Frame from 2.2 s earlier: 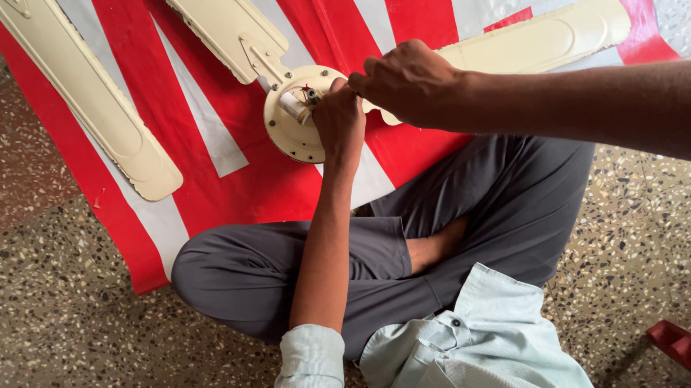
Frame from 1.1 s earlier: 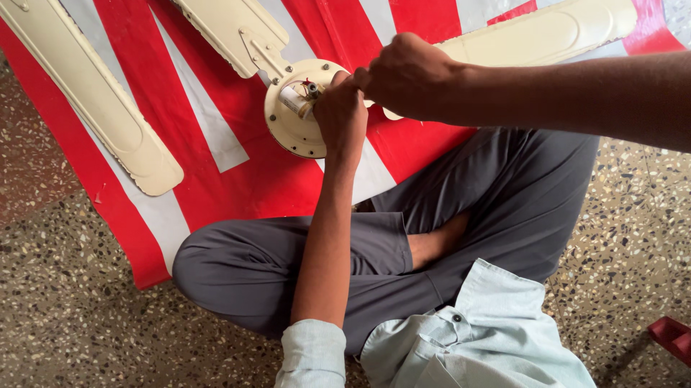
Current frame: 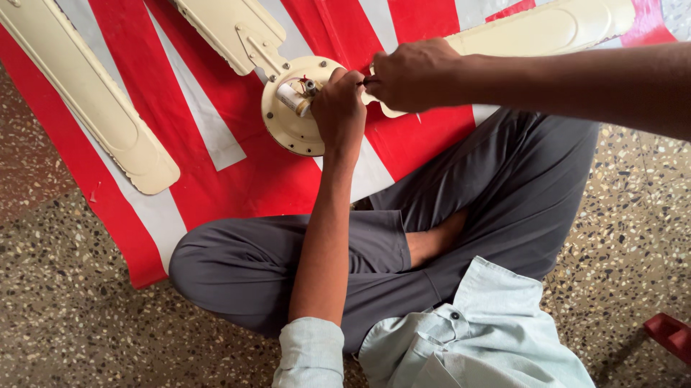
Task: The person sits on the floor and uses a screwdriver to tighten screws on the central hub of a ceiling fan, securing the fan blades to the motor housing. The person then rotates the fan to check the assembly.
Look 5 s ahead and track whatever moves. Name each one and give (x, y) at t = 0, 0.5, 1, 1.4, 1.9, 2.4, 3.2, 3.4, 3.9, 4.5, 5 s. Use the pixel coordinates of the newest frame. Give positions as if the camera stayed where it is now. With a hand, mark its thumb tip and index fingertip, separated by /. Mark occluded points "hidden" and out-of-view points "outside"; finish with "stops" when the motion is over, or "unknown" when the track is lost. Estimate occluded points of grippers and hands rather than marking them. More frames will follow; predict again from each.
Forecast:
right hand: (376, 91)/(382, 78) (382, 92)/(393, 79) (391, 91)/(375, 75) (369, 89)/(393, 88) (381, 83)/(396, 82) (392, 89)/(391, 75) (380, 87)/(384, 73) (373, 80)/(398, 77) (386, 85)/(400, 73) (389, 79)/(395, 75) (391, 94)/(372, 74)

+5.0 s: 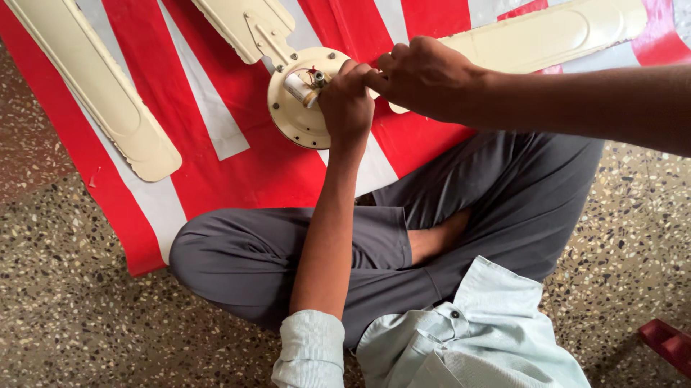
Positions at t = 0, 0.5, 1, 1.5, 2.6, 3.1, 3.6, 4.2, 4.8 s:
black-handled screwdriver: (382, 78) (394, 82) (441, 90) (425, 88) (419, 90) (412, 82) (400, 79) (398, 82) (374, 75)
left hand: (365, 73)/(369, 76) (370, 75)/(367, 72) (372, 81)/(373, 74) (379, 95)/(371, 86) (380, 94)/(368, 87) (374, 100)/(368, 82) (371, 94)/(364, 88) stops
right hand: (399, 87)/(380, 65) (400, 89)/(408, 82) (441, 100)/(442, 74) (426, 96)/(426, 77) (420, 96)/(420, 80) (412, 87)/(411, 71) (397, 84)/(399, 69) (401, 89)/(400, 75) (388, 78)/(395, 61)

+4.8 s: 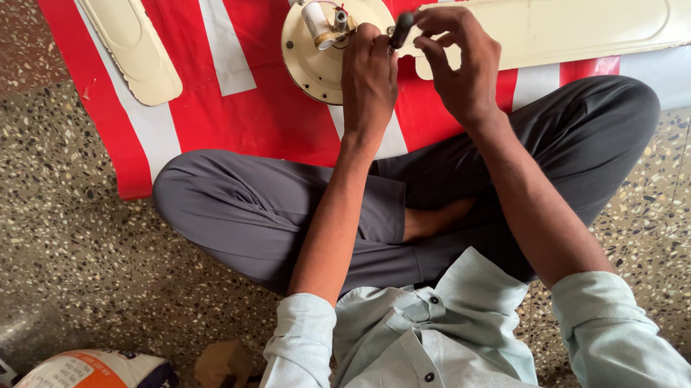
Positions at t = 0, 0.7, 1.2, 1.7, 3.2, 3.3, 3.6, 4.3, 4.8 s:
black-handled screwdriver: (401, 30) (420, 31) (415, 27) (412, 26) (412, 29) (412, 28) (411, 28) (414, 27) (423, 27)
right hand: (415, 37)/(425, 17) (423, 23)/(431, 8) (420, 16)/(434, 10) (420, 27)/(432, 23) (414, 27)/(425, 18) (414, 29)/(424, 17) (419, 29)/(424, 18) (416, 31)/(430, 12) (417, 25)/(443, 16)

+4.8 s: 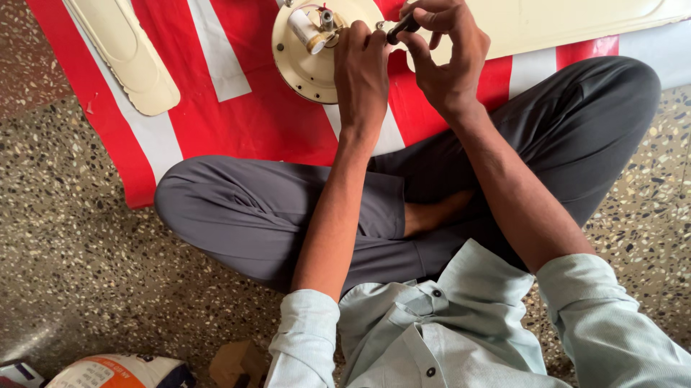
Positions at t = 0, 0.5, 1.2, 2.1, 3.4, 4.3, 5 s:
black-handled screwdriver: (403, 28) (398, 29) (405, 27) (399, 30) (391, 32) (397, 28) (389, 35)
left hand: (389, 43)/(383, 40) (392, 45)/(383, 46) (388, 40)/(385, 41) (390, 43)/(382, 33) (384, 36)/(384, 34) (396, 32)/(390, 32) (396, 29)/(392, 34)
right hand: (398, 26)/(421, 16) (403, 27)/(414, 18) (409, 23)/(415, 1) (405, 33)/(409, 16) (402, 34)/(396, 24) (401, 41)/(432, 8) (392, 44)/(392, 13)

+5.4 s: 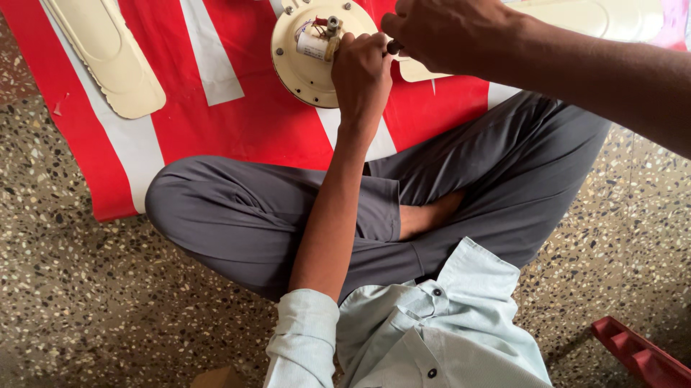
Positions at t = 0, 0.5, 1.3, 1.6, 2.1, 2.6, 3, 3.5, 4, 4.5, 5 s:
right hand: (396, 53)/(407, 28) (395, 53)/(417, 29) (423, 44)/(408, 23) (407, 54)/(427, 53) (405, 53)/(431, 57) (406, 58)/(425, 54) (418, 70)/(423, 42) (417, 63)/(422, 37) (418, 50)/(430, 33) (412, 62)/(431, 52) (417, 55)/(423, 31)

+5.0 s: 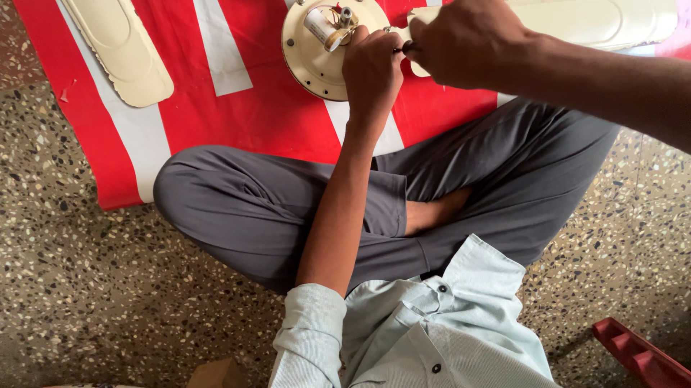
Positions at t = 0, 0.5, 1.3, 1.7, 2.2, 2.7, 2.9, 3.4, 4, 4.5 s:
right hand: (427, 50)/(434, 26) (426, 52)/(445, 41) (427, 51)/(422, 22) (422, 55)/(428, 34) (422, 53)/(434, 36) (425, 61)/(426, 25) (429, 58)/(432, 47) (425, 56)/(420, 39) (437, 38)/(423, 17) (435, 41)/(421, 25)

